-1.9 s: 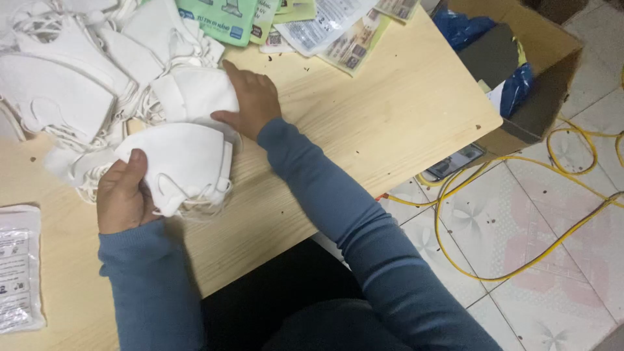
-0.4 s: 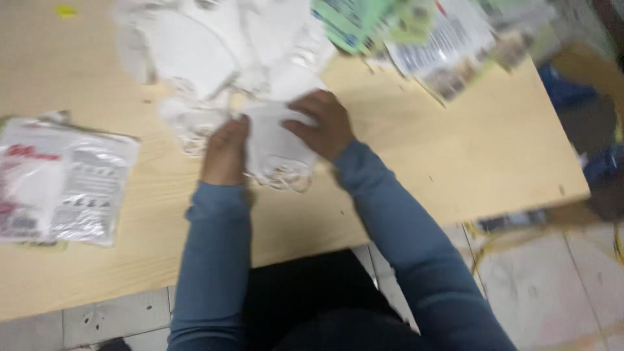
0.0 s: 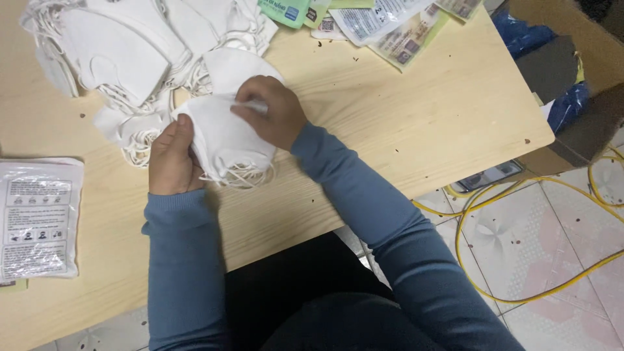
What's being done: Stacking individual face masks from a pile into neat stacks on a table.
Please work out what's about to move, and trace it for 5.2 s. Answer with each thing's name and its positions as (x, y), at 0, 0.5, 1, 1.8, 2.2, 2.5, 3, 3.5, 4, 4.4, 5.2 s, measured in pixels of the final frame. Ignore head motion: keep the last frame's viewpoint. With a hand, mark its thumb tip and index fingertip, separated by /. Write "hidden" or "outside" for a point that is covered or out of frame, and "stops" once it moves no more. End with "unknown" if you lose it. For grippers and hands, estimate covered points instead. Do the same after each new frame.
stack of white face masks: (228, 138) (243, 144) (271, 120) (255, 129) (182, 134) (187, 142) (228, 150) (242, 157) (139, 132) (184, 125) (245, 142)
small stack of white face masks: hidden hidden hidden hidden hidden hidden hidden hidden (245, 157) (243, 172) (102, 246)
white face mask: (230, 129) (244, 135) hidden hidden hidden hidden hidden hidden hidden hidden hidden
white face mask: (239, 70) (239, 70) (322, 95) (260, 119) hidden hidden hidden hidden hidden hidden hidden
white face mask: hidden hidden hidden hidden (242, 121) (247, 124) (256, 113) (240, 145) hidden hidden hidden
left hand: (185, 116)/(200, 118) (206, 119)/(215, 128) (240, 103)/(228, 88) (211, 105)/(215, 102) (134, 118)/(145, 111) (137, 127)/(148, 114) (193, 128)/(198, 128) (221, 136)/(222, 131) (102, 142)/(110, 121) (133, 135)/(141, 119) (212, 125)/(214, 124)
right hand: (232, 106)/(238, 97) (246, 115)/(252, 105) (323, 114)/(347, 74) (280, 103)/(283, 90) (234, 118)/(245, 83) (250, 111)/(253, 105) (265, 106)/(269, 91) (240, 124)/(236, 107) (255, 115)/(251, 95) (249, 155)/(246, 125) (223, 98)/(219, 81)

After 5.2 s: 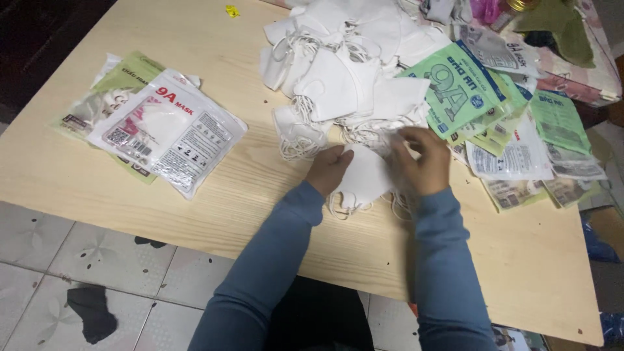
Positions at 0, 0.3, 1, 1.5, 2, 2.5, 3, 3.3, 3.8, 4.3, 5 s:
stack of white face masks: (363, 177) (355, 185) (367, 179) (354, 150) (366, 175) (370, 178) (368, 180) (363, 177) (368, 183) stops
bunch of white face masks: (327, 86) (322, 86) (365, 103) (410, 196) (433, 183) (439, 190) stops
white face mask: hidden hidden hidden hidden hidden (428, 172) (427, 171) (428, 166) (378, 180) hidden hidden
left hand: (355, 152)/(345, 151) (351, 155)/(350, 156) (352, 150)/(351, 158) (327, 130)/(318, 132) (354, 153)/(349, 153) (355, 152)/(351, 149) (355, 156)/(346, 155) (350, 153)/(352, 157) (355, 153)/(359, 151) (360, 155)/(358, 153) (354, 155)/(353, 154)
right hand: (392, 143)/(399, 132) (330, 95)/(354, 64) (376, 118)/(395, 103) (423, 186)/(420, 173) (444, 179)/(448, 161) (438, 176)/(446, 156) (446, 167)/(448, 162) (444, 160)/(454, 146) (387, 173)/(396, 159) (430, 170)/(450, 151) (446, 158)/(452, 153)

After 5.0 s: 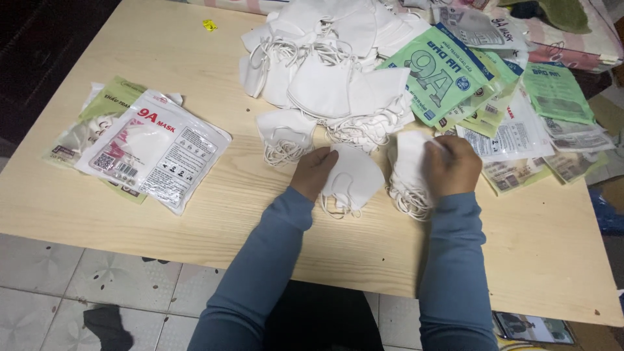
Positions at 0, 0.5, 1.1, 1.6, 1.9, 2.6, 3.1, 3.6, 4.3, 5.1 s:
white face mask: (411, 159) (366, 177) (360, 178) hidden hidden hidden hidden hidden hidden hidden
white face mask: hidden hidden hidden (408, 162) (406, 162) (367, 179) hidden hidden hidden hidden
white face mask: hidden hidden hidden hidden hidden hidden hidden (412, 165) (378, 174) hidden
left hand: (336, 153)/(336, 153) (338, 152)/(343, 149) (334, 149)/(342, 148) (334, 149)/(330, 143) (340, 154)/(339, 150) (350, 153)/(350, 147) (345, 159)/(348, 153) (342, 158)/(345, 155) (338, 151)/(337, 148) (344, 159)/(344, 151)
right hand: (429, 145)/(434, 140) (374, 159)/(381, 155) (369, 160)/(375, 157) (409, 158)/(422, 144) (406, 165)/(424, 144) (367, 171)/(375, 163) (398, 150)/(402, 145) (416, 167)/(433, 148) (389, 154)/(395, 149) (411, 148)/(414, 145)

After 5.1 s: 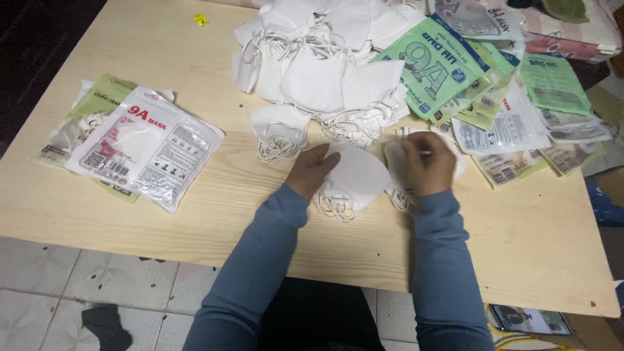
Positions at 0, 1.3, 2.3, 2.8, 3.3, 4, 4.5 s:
white face mask: (402, 159) (369, 174) hidden hidden hidden hidden hidden
white face mask: hidden hidden (381, 168) (357, 178) hidden hidden hidden
white face mask: hidden hidden hidden (431, 163) (431, 163) (415, 166) (415, 166)
left hand: (338, 154)/(339, 146) (337, 150)/(348, 147) (331, 150)/(335, 150) (341, 154)/(344, 161) (336, 158)/(340, 158) (335, 152)/(337, 147) (335, 159)/(336, 158)
right hand: (406, 142)/(409, 139) (376, 153)/(386, 142) (393, 145)/(398, 139) (369, 159)/(370, 154) (412, 146)/(416, 140) (416, 166)/(427, 154) (417, 167)/(426, 157)

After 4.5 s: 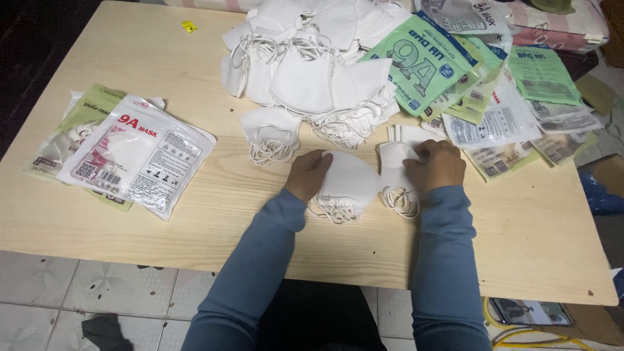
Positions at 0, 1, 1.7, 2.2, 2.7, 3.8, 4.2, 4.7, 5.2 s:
white face mask: (398, 162) (403, 161) (376, 162) (349, 179) hidden hidden hidden hidden hidden
white face mask: hidden hidden hidden (411, 159) (411, 159) (409, 175) (357, 183) (349, 185) hidden
white face mask: hidden hidden hidden hidden hidden hidden (428, 156) (428, 156) (400, 167)
right hand: (409, 164)/(418, 154) (421, 159)/(423, 145) (391, 153)/(402, 141) (361, 166)/(367, 155) (405, 151)/(413, 137) (419, 146)/(417, 143) (365, 160)/(369, 153) (356, 161)/(360, 158) (399, 162)/(413, 143)

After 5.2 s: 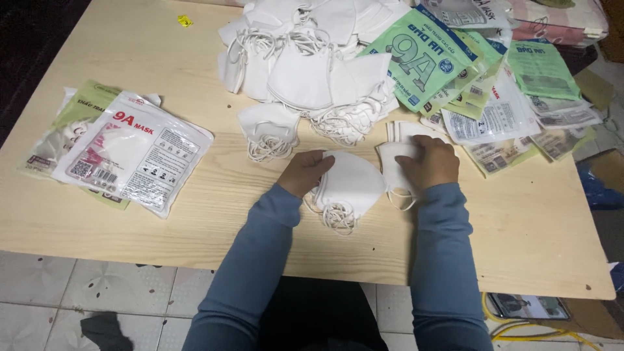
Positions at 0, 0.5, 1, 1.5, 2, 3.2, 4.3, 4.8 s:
white face mask: (400, 164) (414, 154) (366, 186) (352, 183) hidden hidden hidden hidden
white face mask: hidden hidden (429, 152) (429, 152) (399, 154) (359, 180) hidden hidden
white face mask: hidden hidden hidden hidden hidden (407, 148) (419, 142) (360, 178)
right hand: (399, 158)/(413, 140) (435, 136)/(445, 132) (371, 162)/(373, 155) (354, 160)/(359, 155) (404, 157)/(418, 139) (407, 140)/(411, 136) (449, 128)/(456, 129) (370, 159)/(376, 155)

